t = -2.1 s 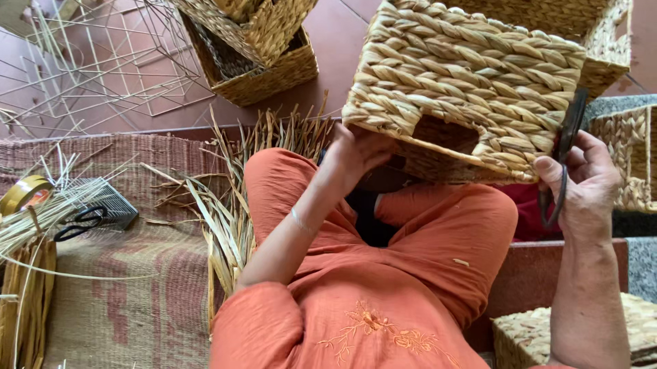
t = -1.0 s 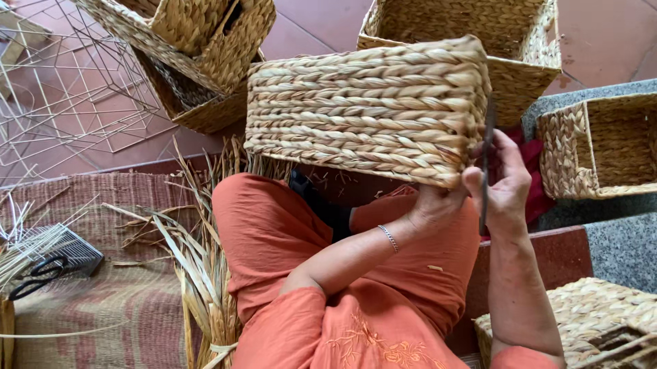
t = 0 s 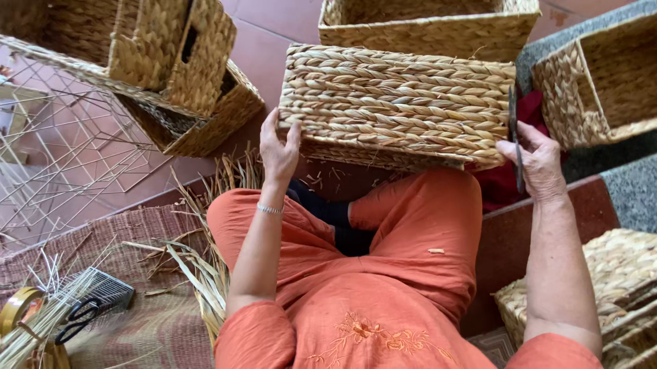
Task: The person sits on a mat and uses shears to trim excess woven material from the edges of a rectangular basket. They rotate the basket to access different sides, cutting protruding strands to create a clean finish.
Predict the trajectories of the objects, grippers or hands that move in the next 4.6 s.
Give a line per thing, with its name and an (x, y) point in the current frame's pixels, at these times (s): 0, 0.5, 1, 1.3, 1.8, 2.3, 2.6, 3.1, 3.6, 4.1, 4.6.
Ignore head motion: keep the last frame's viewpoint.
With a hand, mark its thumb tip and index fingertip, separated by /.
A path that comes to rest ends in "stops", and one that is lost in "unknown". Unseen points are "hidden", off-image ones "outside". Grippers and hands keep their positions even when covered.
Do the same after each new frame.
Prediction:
rectangular woven basket: (398, 107) (392, 132) (393, 131) (393, 130) (392, 130) (395, 122) (393, 126) stops
dark metal shears: (515, 138) (500, 131) (505, 124) (493, 126) (494, 120) (504, 118) (521, 119) (507, 119) (506, 114) (485, 117) (480, 115)
left hand: (298, 122)/(278, 107) (302, 175)/(277, 156) (303, 176)/(276, 157) (301, 176)/(276, 156) (301, 177)/(274, 157) (346, 127)/(336, 103) (463, 84)/(466, 48) (469, 76)/(467, 78) (452, 53)/(452, 58) (431, 64)/(430, 68) (440, 83)/(440, 84)
right hand: (501, 144)/(504, 121) (469, 145)/(502, 108) (474, 139)/(508, 100) (464, 143)/(492, 101) (470, 133)/(496, 96) (474, 130)/(505, 98) (491, 135)/(528, 96) (484, 137)/(509, 98) (478, 129)/(510, 92) (460, 138)/(485, 95) (457, 135)/(482, 95)

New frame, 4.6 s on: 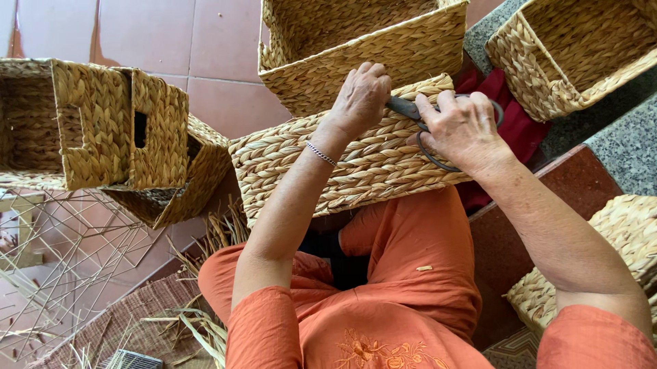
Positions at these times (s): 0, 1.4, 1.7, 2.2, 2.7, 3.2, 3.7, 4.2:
rectangular woven basket: (351, 151) (355, 141) (351, 141) (350, 141) (349, 138) stops
dark metal shears: (429, 118) (408, 157) (410, 166) (408, 170) (414, 169) (413, 175) (410, 179) (421, 161)
left hand: (384, 95)/(383, 97) (265, 186)/(268, 183) (315, 185)/(316, 176) (316, 176)/(315, 172) (324, 180)/(325, 180) (352, 180)/(347, 178) (356, 175)/(349, 173) (319, 233)/(318, 231)
right hand: (413, 142)/(424, 98) (398, 181)/(398, 139) (400, 189)/(402, 146) (399, 194)/(401, 151) (408, 196)/(407, 148) (408, 201)/(400, 161) (404, 199)/(397, 163) (409, 184)/(418, 143)

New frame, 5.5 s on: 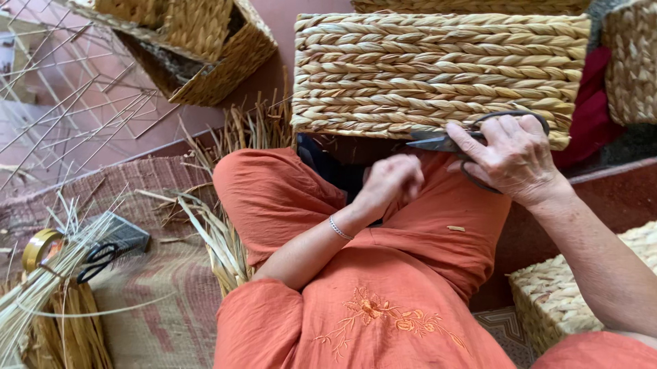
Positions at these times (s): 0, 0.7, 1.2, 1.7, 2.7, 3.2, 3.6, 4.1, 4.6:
dark metal shears: (462, 141) (460, 154) (456, 147) (440, 146) (458, 148) (465, 152) (460, 148) (458, 149) (452, 145)
left hand: (418, 163)/(420, 176) (397, 130)/(401, 123) (401, 138)/(400, 123) (400, 135)/(399, 127) (403, 130)/(406, 124) (412, 140)/(422, 133) (387, 130)/(389, 123) (389, 105)/(386, 106) (372, 172)/(371, 160)
right hand: (461, 165)/(450, 128) (459, 169)/(450, 137) (451, 158)/(444, 134) (435, 156)/(445, 140) (455, 166)/(451, 128) (461, 170)/(460, 130) (450, 170)/(451, 124) (451, 174)/(452, 128) (446, 164)/(445, 123)

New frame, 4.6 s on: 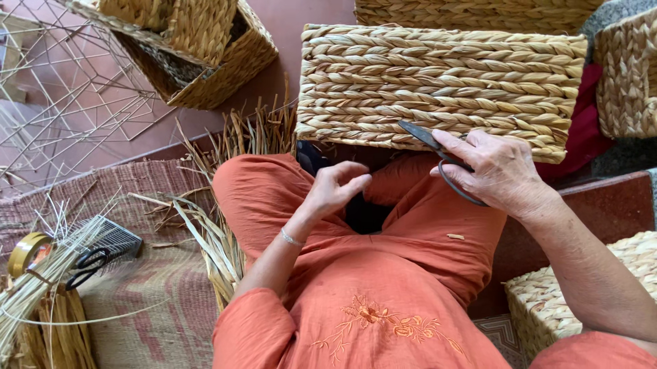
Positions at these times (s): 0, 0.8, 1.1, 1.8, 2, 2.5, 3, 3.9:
dark metal shears: (443, 154) (437, 153) (432, 150) (409, 145) (396, 130) (400, 115) (393, 119) (394, 98)
left hand: (365, 179)/(364, 168) (385, 128)/(388, 121) (389, 125)/(393, 120) (345, 147)/(357, 149) (348, 154)/(346, 147) (335, 111)/(336, 100) (341, 107)/(337, 104) (343, 70)/(340, 69)
right hand: (438, 172)/(437, 133) (436, 171)/(433, 134) (425, 165)/(434, 131) (406, 166)/(400, 123) (396, 150)/(386, 111) (402, 141)/(391, 102) (395, 140)/(383, 104) (395, 123)/(391, 80)

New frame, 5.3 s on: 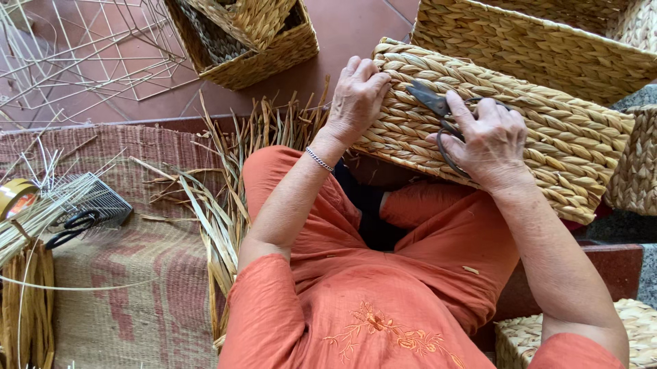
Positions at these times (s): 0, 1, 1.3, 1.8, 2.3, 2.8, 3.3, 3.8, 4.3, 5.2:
rectangular woven basket: (491, 127) (477, 134) (472, 127) (484, 128) (472, 146) (475, 139) (474, 138) (478, 142) (480, 147) (477, 148)
dark metal shears: (448, 116) (652, 167) (635, 192) (604, 195) (594, 213) (572, 214) (563, 215) (566, 213) (565, 217) (561, 216)
left hand: (387, 85)/(386, 79) (359, 85)/(360, 76) (377, 86)/(375, 83) (370, 84)/(374, 77) (336, 128)/(338, 113) (334, 168)/(332, 150) (338, 178)/(336, 159) (432, 135)/(433, 128) (426, 131)/(425, 134) (425, 141)/(420, 138)
right hand: (436, 139)/(450, 95) (637, 167)/(642, 166) (634, 183)/(625, 184) (587, 190)/(602, 179) (574, 206)/(596, 193) (555, 197)/(580, 182) (541, 204)/(573, 190) (544, 205)/(574, 189) (543, 208)/(574, 193) (541, 206)/(570, 194)

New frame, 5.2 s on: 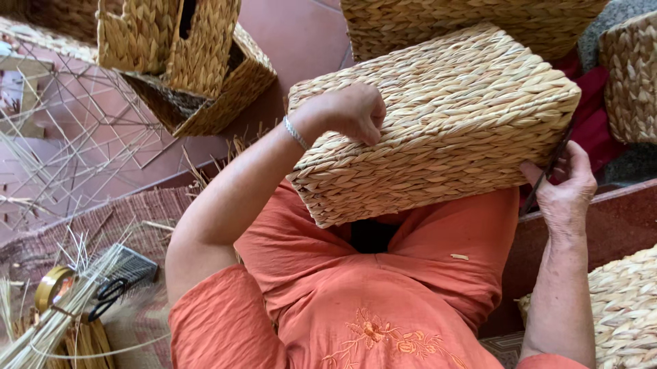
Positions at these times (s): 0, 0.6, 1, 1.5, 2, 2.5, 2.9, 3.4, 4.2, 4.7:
rectangular woven basket: (431, 125) (424, 121) (434, 120) (409, 102) (330, 96) (322, 109) (313, 111) (362, 127) (361, 92) (402, 80)
dark metal shears: (549, 169) (569, 153) (594, 131) (605, 141) (497, 121) (469, 126) (520, 110) (516, 187) (536, 189) (556, 151)
left hand: (370, 137)/(364, 135) (252, 148)/(269, 140) (303, 177)/(331, 175) (289, 182)/(296, 169) (229, 184)/(241, 169) (240, 184)/(248, 169) (245, 177)/(256, 165) (334, 192)/(336, 187) (486, 118)/(475, 96) (309, 137)/(306, 123)
right hand: (524, 164)/(554, 142) (548, 150)/(562, 142) (612, 84)/(595, 89) (620, 117)/(585, 89) (482, 111)/(483, 104) (449, 110)/(453, 106) (512, 89)/(522, 87) (491, 184)/(508, 151) (511, 183)/(530, 155) (523, 148)/(555, 129)

